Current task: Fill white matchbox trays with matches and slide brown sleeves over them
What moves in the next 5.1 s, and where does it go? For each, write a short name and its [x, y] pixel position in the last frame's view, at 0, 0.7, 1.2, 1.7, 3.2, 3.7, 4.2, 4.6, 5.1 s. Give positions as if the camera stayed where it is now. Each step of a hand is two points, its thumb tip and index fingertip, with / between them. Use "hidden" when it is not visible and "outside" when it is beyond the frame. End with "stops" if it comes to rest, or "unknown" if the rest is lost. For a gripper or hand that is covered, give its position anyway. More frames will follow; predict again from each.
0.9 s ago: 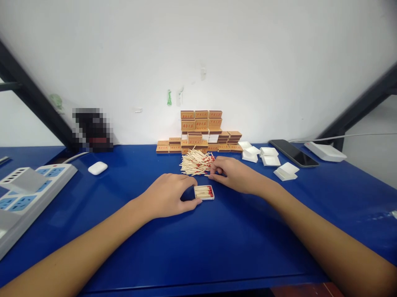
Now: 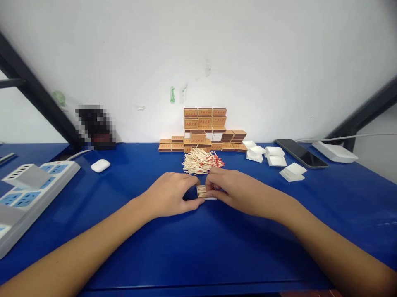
white matchbox tray: [203, 192] [207, 192] [208, 194] [207, 194] [210, 191] [218, 171] [218, 167] [216, 164] [214, 163]
brown matchbox sleeve: [239, 132] [239, 132] [239, 132] [238, 131] [198, 160] [198, 163] [201, 167] [199, 164] [198, 163]
left hand: [201, 200]/[195, 193] [201, 201]/[197, 191] [203, 201]/[200, 191] [202, 201]/[199, 191] [195, 170]/[192, 158] [194, 172]/[193, 160] [195, 174]/[197, 160] [195, 171]/[195, 157] [195, 164]/[194, 157]
right hand: [207, 192]/[213, 196] [215, 172]/[219, 176] [239, 147]/[239, 148] [238, 131]/[246, 136] [214, 205]/[213, 187] [223, 177]/[221, 168] [223, 173]/[218, 163] [219, 168]/[216, 159] [217, 168]/[218, 158]

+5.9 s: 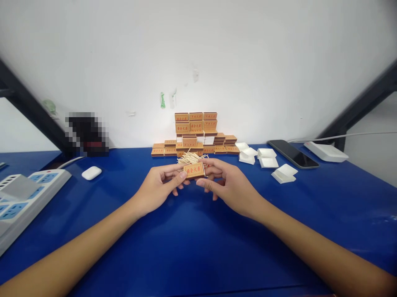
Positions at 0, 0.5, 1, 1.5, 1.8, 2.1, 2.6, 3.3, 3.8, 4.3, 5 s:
brown matchbox sleeve: [194, 171] [188, 164] [153, 146] [156, 142] stops
white matchbox tray: [242, 146] [242, 146] [242, 146] [242, 146] [242, 146] [242, 146] [242, 147] [227, 167] [199, 196] [190, 192] [190, 192]
left hand: [189, 172]/[191, 164] [186, 167]/[186, 159] [154, 144]/[149, 141] [159, 143]/[153, 141] [159, 143]/[153, 142] [166, 160]/[162, 156] [175, 179]/[174, 180] [178, 183]/[177, 179] [196, 218]/[191, 189] [189, 202]/[184, 192] [186, 202]/[184, 190]
right hand: [197, 181]/[197, 161] [194, 186]/[196, 156] [207, 173]/[202, 160] [210, 170]/[206, 171] [213, 168]/[210, 170] [242, 152]/[241, 156] [246, 153]/[249, 157] [223, 165]/[227, 171] [211, 195]/[203, 185] [205, 196]/[210, 197] [198, 181]/[195, 172]

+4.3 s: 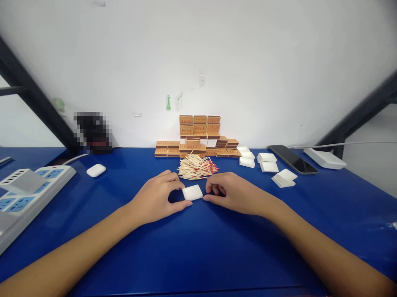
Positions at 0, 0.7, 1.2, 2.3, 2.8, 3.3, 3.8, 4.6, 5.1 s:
white matchbox tray: [192, 193] [192, 193] [188, 194] [187, 193] [188, 192] [186, 194] [184, 195] [184, 192] [184, 191]
bunch of matches: hidden hidden hidden [194, 163] [197, 157] [184, 182] [184, 192] [184, 189] [185, 188]
left hand: [191, 202]/[186, 192] [189, 202]/[187, 191] [186, 203]/[182, 192] [186, 202]/[182, 192] [186, 201]/[182, 192] [185, 201]/[177, 194] [186, 201]/[179, 194] [186, 206]/[181, 189] [184, 198]/[184, 185]
right hand: [207, 197]/[212, 198] [200, 182]/[197, 174] [194, 159]/[194, 157] [195, 164]/[202, 165] [193, 159]/[206, 162] [183, 192]/[190, 190] [187, 194]/[189, 192] [193, 186]/[192, 190] [192, 186]/[188, 190]

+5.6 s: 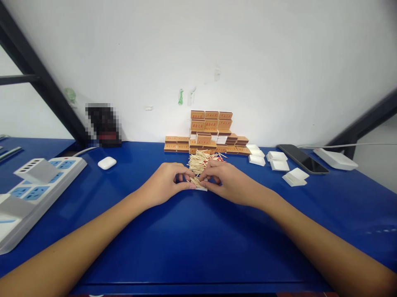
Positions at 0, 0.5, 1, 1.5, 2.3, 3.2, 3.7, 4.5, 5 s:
left hand: [195, 187]/[197, 180] [195, 183]/[192, 184] [193, 184]/[193, 183] [195, 185]/[195, 184] [196, 183]/[195, 184] [194, 182]/[195, 185] [195, 183]/[195, 188] [200, 189]/[199, 190] [198, 191]/[202, 185]
right hand: [203, 182]/[199, 185] [200, 183]/[194, 184] [205, 175]/[201, 178] [201, 174]/[203, 179] [203, 180]/[197, 183] [205, 187]/[203, 181] [204, 193]/[208, 188] stops

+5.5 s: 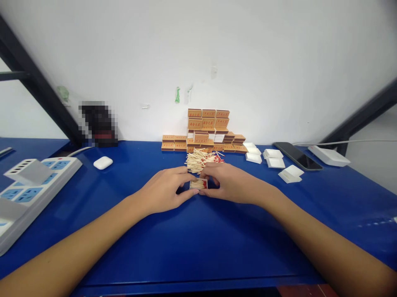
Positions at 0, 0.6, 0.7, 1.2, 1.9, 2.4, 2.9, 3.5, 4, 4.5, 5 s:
left hand: [197, 191]/[200, 184] [193, 182]/[195, 182] [191, 182]/[194, 183] [186, 174]/[186, 177] [192, 180]/[193, 183] [196, 186]/[198, 186] [197, 187]/[199, 185] [197, 193]/[193, 183] stops
right hand: [202, 192]/[205, 187] [201, 192]/[205, 187] [201, 192]/[204, 186] [201, 192]/[204, 186] [201, 193]/[205, 186] [201, 193]/[204, 187] [201, 193]/[203, 187] [204, 172]/[204, 170] [199, 173]/[202, 171] [207, 167]/[209, 171] [205, 168]/[209, 173]

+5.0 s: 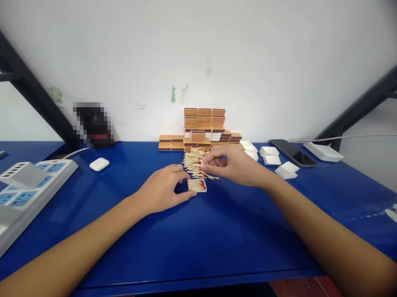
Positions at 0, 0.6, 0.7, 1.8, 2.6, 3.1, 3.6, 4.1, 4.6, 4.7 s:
bunch of matches: [200, 168] [199, 173] [199, 172] [196, 182] [197, 183] [197, 181] [199, 181] [198, 178] [200, 181] [200, 183]
left hand: [195, 193]/[190, 183] [191, 179]/[191, 182] [192, 181]/[191, 183] [185, 174]/[189, 178] [188, 185]/[188, 187] [190, 182]/[187, 186] [192, 181]/[191, 185] [189, 177]/[189, 182] [192, 182]/[194, 182] [193, 184]/[195, 182]
right hand: [201, 167]/[206, 172] [200, 171]/[206, 175] [201, 169]/[206, 174] [197, 185]/[200, 186] [200, 183]/[204, 185] [198, 181]/[201, 184] [208, 186]/[206, 188] [206, 177]/[208, 180] [208, 181]/[211, 184] [209, 182]/[211, 184]

